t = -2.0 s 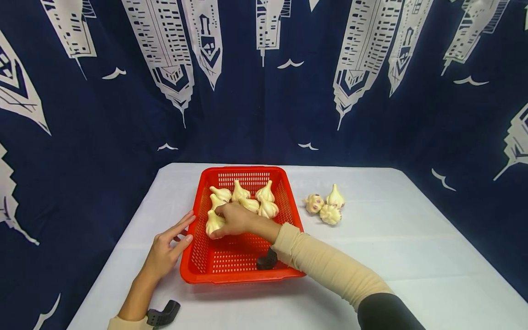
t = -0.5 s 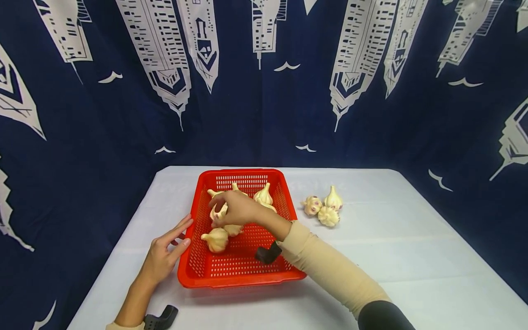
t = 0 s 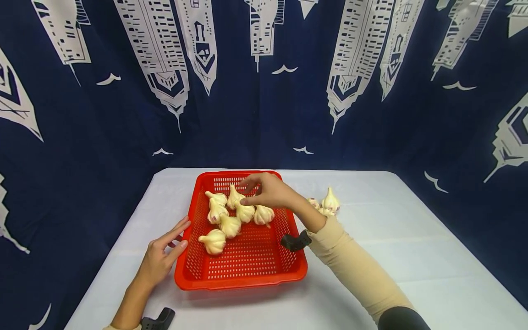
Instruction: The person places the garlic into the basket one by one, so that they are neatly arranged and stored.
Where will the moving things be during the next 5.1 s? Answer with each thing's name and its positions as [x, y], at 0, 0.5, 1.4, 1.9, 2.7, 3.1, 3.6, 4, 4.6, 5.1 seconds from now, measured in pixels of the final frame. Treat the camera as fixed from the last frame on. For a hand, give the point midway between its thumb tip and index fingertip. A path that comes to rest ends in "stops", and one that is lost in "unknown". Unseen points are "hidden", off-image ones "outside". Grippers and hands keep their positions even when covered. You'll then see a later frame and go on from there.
white garlic bulb: [331, 201] [331, 201] [331, 201] [331, 201] [331, 201] [329, 199] [332, 198] [338, 188] [318, 183] [304, 184]
right hand: [246, 196] [283, 191] [334, 193] [341, 192] [340, 198] [337, 199] [338, 198] [343, 187] [325, 182] [310, 183]

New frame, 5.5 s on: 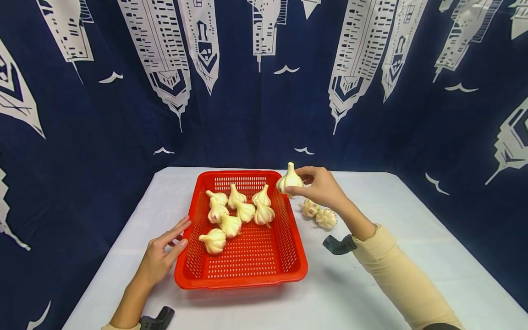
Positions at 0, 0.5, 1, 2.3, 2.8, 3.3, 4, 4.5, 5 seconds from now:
white garlic bulb: [290, 182] [270, 183] [248, 188] [236, 227] [238, 234] [239, 240] stops
right hand: [295, 183] [275, 185] [254, 188] [241, 228] [243, 235] [244, 241] [246, 241] [244, 230] [257, 215]

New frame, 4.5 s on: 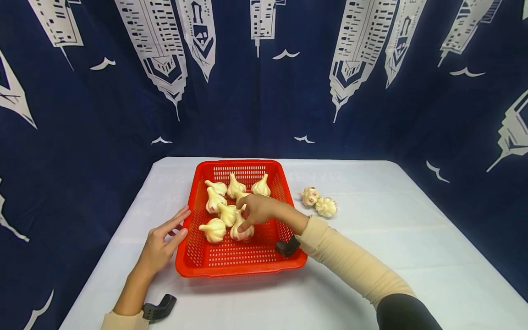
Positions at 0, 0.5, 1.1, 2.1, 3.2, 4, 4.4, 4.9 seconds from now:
white garlic bulb: [326, 207] [326, 207] [326, 207] [326, 207] [326, 207] [332, 206] [328, 201] [321, 196]
right hand: [244, 220] [257, 204] [288, 192] [334, 195] [335, 207] [336, 208] [330, 204] [320, 197]

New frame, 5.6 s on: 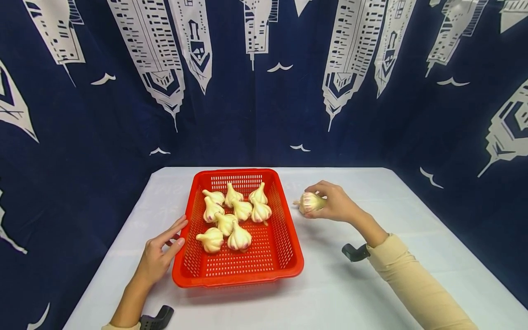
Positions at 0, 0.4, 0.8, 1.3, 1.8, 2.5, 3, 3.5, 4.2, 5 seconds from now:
white garlic bulb: [311, 203] [306, 201] [301, 201] [294, 200] [283, 193] [267, 194] [258, 199] [256, 208] [254, 215] [253, 228]
right hand: [311, 205] [308, 205] [302, 205] [295, 202] [287, 196] [267, 198] [257, 203] [260, 213] [260, 219] [258, 230]

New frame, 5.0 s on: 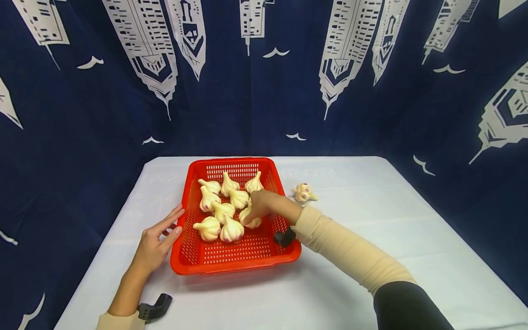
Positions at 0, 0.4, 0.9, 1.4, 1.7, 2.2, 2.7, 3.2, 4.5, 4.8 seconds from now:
white garlic bulb: [303, 192] [303, 192] [303, 192] [303, 192] [303, 192] [303, 192] [306, 189] [308, 188] [314, 180] [313, 178]
right hand: [255, 218] [260, 210] [288, 182] [311, 185] [315, 186] [313, 192] [308, 195] [310, 194] [309, 184] [306, 181]

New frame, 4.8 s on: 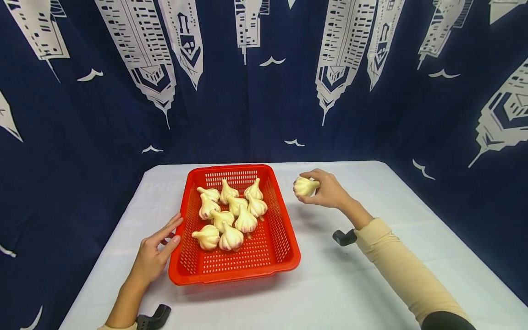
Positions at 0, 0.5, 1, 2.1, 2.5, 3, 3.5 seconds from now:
white garlic bulb: [304, 187] [294, 183] [287, 182] [255, 217] [259, 229] [259, 236] hidden
right hand: [305, 188] [297, 185] [290, 182] [255, 218] [258, 228] [260, 234] unknown

